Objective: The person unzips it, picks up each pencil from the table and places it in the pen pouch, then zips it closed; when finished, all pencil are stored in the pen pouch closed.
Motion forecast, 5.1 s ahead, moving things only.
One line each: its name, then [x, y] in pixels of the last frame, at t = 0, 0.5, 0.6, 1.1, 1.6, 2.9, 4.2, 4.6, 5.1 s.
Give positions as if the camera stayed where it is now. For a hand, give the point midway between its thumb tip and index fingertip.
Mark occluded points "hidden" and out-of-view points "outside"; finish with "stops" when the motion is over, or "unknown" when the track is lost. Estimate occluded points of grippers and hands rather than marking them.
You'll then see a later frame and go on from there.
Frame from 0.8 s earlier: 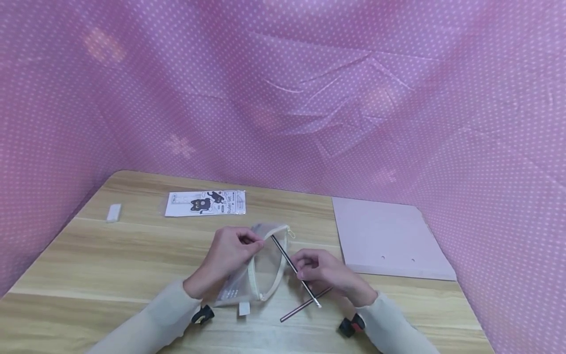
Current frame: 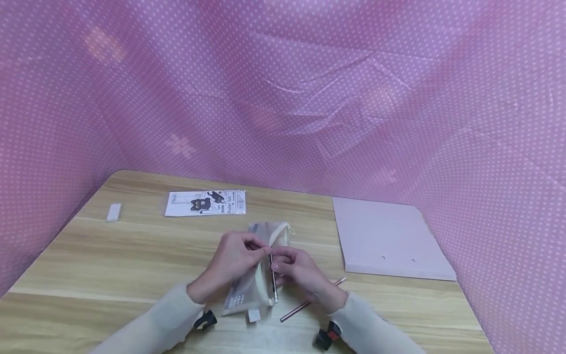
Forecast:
black striped pencil: [272, 272] [265, 269] [263, 269] [259, 264] [257, 263] hidden hidden hidden hidden
red striped pencil: [309, 302] [309, 302] [309, 302] [309, 302] [309, 302] [312, 309] [308, 274] [293, 269] [277, 267]
right hand: [266, 259] [262, 261] [263, 259] [265, 258] [296, 248] [319, 298] [300, 271] [284, 260] [269, 255]

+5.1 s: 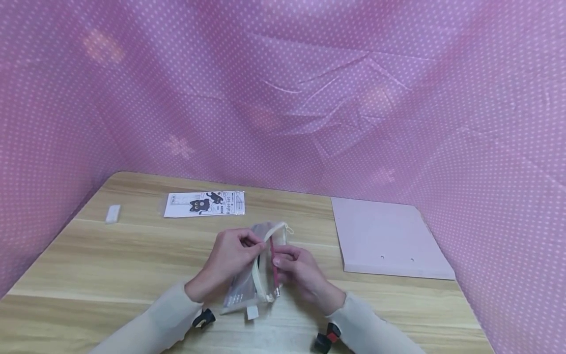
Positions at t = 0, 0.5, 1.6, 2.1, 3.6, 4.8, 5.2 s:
translucent mesh zip pen pouch: [255, 271] [254, 273] [256, 272] [259, 272] [263, 277] [267, 270] [268, 269]
red striped pencil: [274, 265] [269, 269] hidden hidden hidden [265, 276] [266, 274]
left hand: [260, 246] [263, 250] [262, 248] [264, 250] [276, 225] [265, 212] [264, 213]
right hand: [268, 255] [263, 254] [278, 237] [284, 232] [281, 223] [279, 243] [280, 247]

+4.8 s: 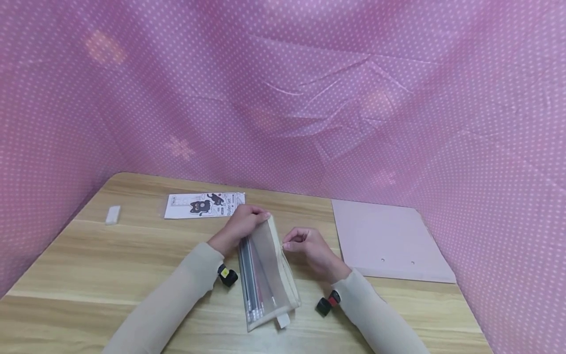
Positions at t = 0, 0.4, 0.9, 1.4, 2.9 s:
translucent mesh zip pen pouch: [267, 272] [268, 271] [260, 259] [263, 269] [269, 270]
red striped pencil: [265, 278] [266, 276] [253, 262] [255, 270] [268, 279]
left hand: [266, 214] [264, 214] [252, 205] [260, 212] [225, 246]
right hand: [280, 245] [281, 249] [288, 276] [289, 288] [309, 260]

